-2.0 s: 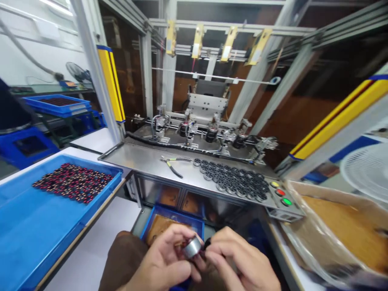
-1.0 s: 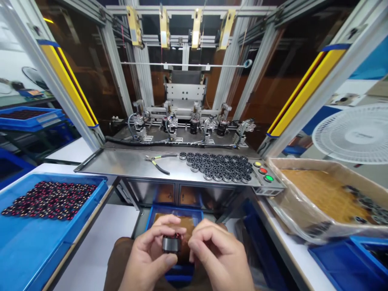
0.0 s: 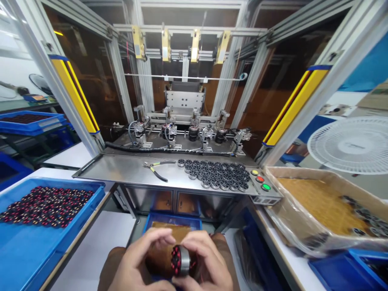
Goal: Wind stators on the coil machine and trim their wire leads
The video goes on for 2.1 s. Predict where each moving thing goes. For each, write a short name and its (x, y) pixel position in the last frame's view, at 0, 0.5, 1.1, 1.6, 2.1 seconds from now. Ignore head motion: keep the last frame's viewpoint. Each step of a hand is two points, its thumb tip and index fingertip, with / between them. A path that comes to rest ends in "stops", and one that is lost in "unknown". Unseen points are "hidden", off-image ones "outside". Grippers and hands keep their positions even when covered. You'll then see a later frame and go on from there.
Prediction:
stator wound with red wire: (181, 260) (176, 254) (176, 257) (164, 273) (123, 261)
left hand: (173, 286)/(168, 231) (178, 271)/(178, 240) (170, 261)/(185, 243) (162, 283)/(174, 261) (124, 269)/(125, 243)
right hand: (175, 279)/(181, 249) (188, 268)/(185, 271) (191, 272)/(195, 264) (189, 272)/(185, 265) (158, 204)/(158, 193)

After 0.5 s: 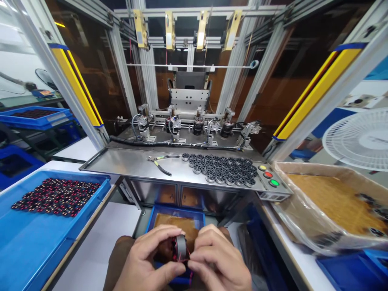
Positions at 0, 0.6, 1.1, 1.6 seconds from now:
stator wound with red wire: (180, 248) (180, 251) (168, 266) (128, 253)
left hand: (182, 264)/(182, 234) (174, 255)/(190, 238) (166, 276)/(178, 255) (128, 261)/(129, 235)
right hand: (193, 263)/(190, 266) (196, 268)/(200, 259) (194, 267)/(189, 260) (162, 198)/(162, 187)

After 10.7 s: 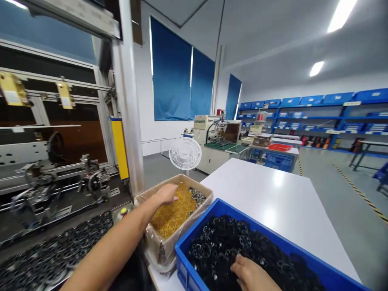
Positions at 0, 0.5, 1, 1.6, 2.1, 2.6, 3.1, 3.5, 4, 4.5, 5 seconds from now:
steel stator core: hidden hidden (181, 220) outside outside outside outside outside outside outside outside
left hand: (178, 194)/(178, 188) (196, 193)/(195, 189) (187, 226)/(187, 215) outside outside outside unknown

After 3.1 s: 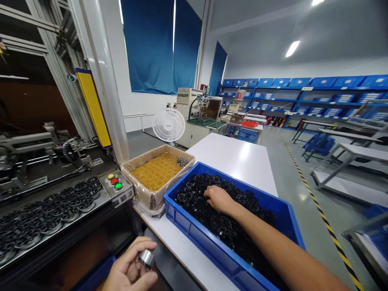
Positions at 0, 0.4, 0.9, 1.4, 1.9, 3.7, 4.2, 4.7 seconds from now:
steel stator core: (150, 267) (141, 262) (169, 272) (163, 273) (161, 276) hidden outside hidden
black plastic stator end cap: (149, 270) (136, 265) (163, 273) (157, 274) (155, 277) hidden hidden hidden
black plastic stator end cap: hidden hidden (175, 274) (169, 273) (168, 279) hidden hidden hidden
right hand: (204, 198)/(206, 196) (205, 192)/(204, 192) (183, 267)/(174, 264) (180, 277)/(170, 265) (181, 288)/(167, 279) (174, 289)/(166, 251) unknown

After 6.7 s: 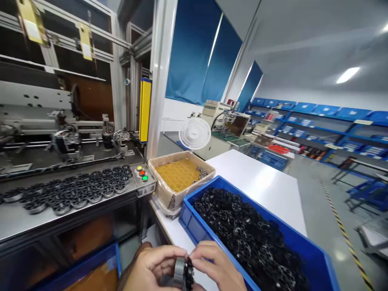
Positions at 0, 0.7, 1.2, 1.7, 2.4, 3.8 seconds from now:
steel stator core: (180, 272) (182, 271) (182, 273) (177, 251) (176, 259) (184, 271)
black plastic stator end cap: (190, 273) (190, 273) (188, 277) (178, 258) (171, 260) (179, 271)
black plastic stator end cap: hidden hidden hidden hidden (199, 257) (192, 272)
left hand: outside/(183, 254) outside/(189, 254) outside/(188, 257) (175, 251)/(180, 240) (184, 283)/(186, 242) outside/(192, 252)
right hand: outside/(193, 266) (197, 281)/(195, 257) (201, 283)/(193, 271) (222, 203)/(220, 198) (203, 255)/(205, 259) (200, 282)/(195, 263)

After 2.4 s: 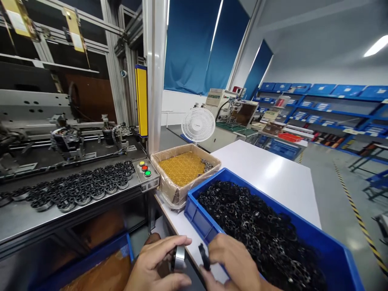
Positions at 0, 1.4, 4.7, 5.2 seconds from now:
steel stator core: (180, 257) (188, 272) hidden hidden
black plastic stator end cap: (174, 258) (182, 271) hidden hidden
black plastic stator end cap: (204, 256) (196, 273) hidden hidden
steel stator core: hidden hidden (201, 167) (165, 265)
left hand: (189, 282)/(189, 240) outside/(196, 251) (204, 171)/(207, 162) outside/(173, 249)
right hand: (208, 253)/(211, 258) (205, 284)/(199, 264) unknown

